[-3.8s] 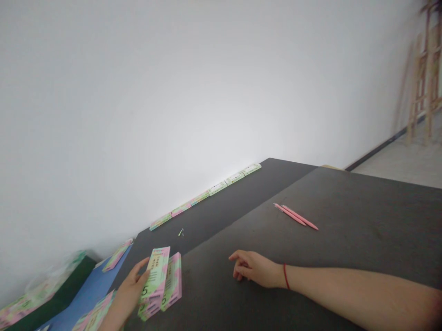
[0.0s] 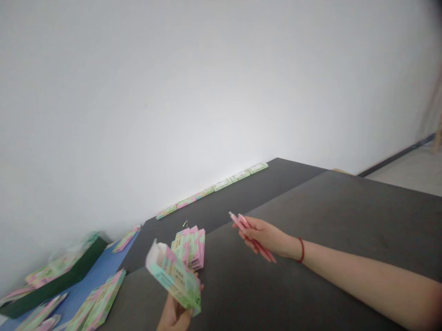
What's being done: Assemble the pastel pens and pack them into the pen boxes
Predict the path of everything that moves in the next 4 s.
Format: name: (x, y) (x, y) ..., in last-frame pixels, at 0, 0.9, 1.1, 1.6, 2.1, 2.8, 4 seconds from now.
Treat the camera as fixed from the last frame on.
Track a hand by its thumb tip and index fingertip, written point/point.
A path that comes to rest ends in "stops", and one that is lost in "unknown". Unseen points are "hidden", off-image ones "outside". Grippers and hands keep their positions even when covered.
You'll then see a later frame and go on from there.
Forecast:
green and pink pen box: (175, 278) (228, 250) (232, 254) (233, 256) (231, 256) (235, 258) (236, 258)
bunch of pink pens: (253, 237) (245, 219) (221, 216) (222, 212) (221, 214) hidden hidden
left hand: (191, 302)/(187, 278) (223, 245)/(224, 236) (227, 248)/(229, 241) (226, 247)/(225, 235) (225, 252)/(225, 238) (227, 251)/(220, 234) (222, 256)/(231, 242)
right hand: (241, 232)/(238, 232) (239, 206)/(237, 218) (215, 201)/(213, 213) (215, 204)/(216, 211) (213, 211)/(216, 214) (222, 229)/(221, 222) (241, 246)/(236, 243)

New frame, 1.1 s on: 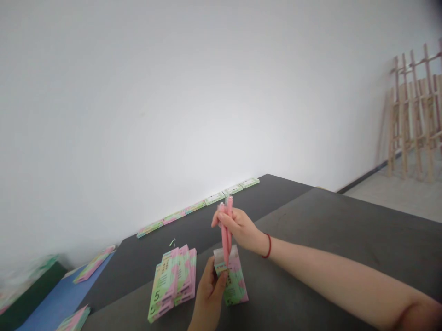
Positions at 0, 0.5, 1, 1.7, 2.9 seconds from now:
left hand: (227, 270)/(228, 261) (226, 268)/(224, 254) (225, 274)/(224, 258) (227, 274)/(218, 253) (222, 280)/(232, 262)
right hand: (219, 215)/(215, 228) (217, 218)/(217, 226) (215, 226)/(217, 229) (224, 246)/(221, 238) (244, 266)/(239, 263)

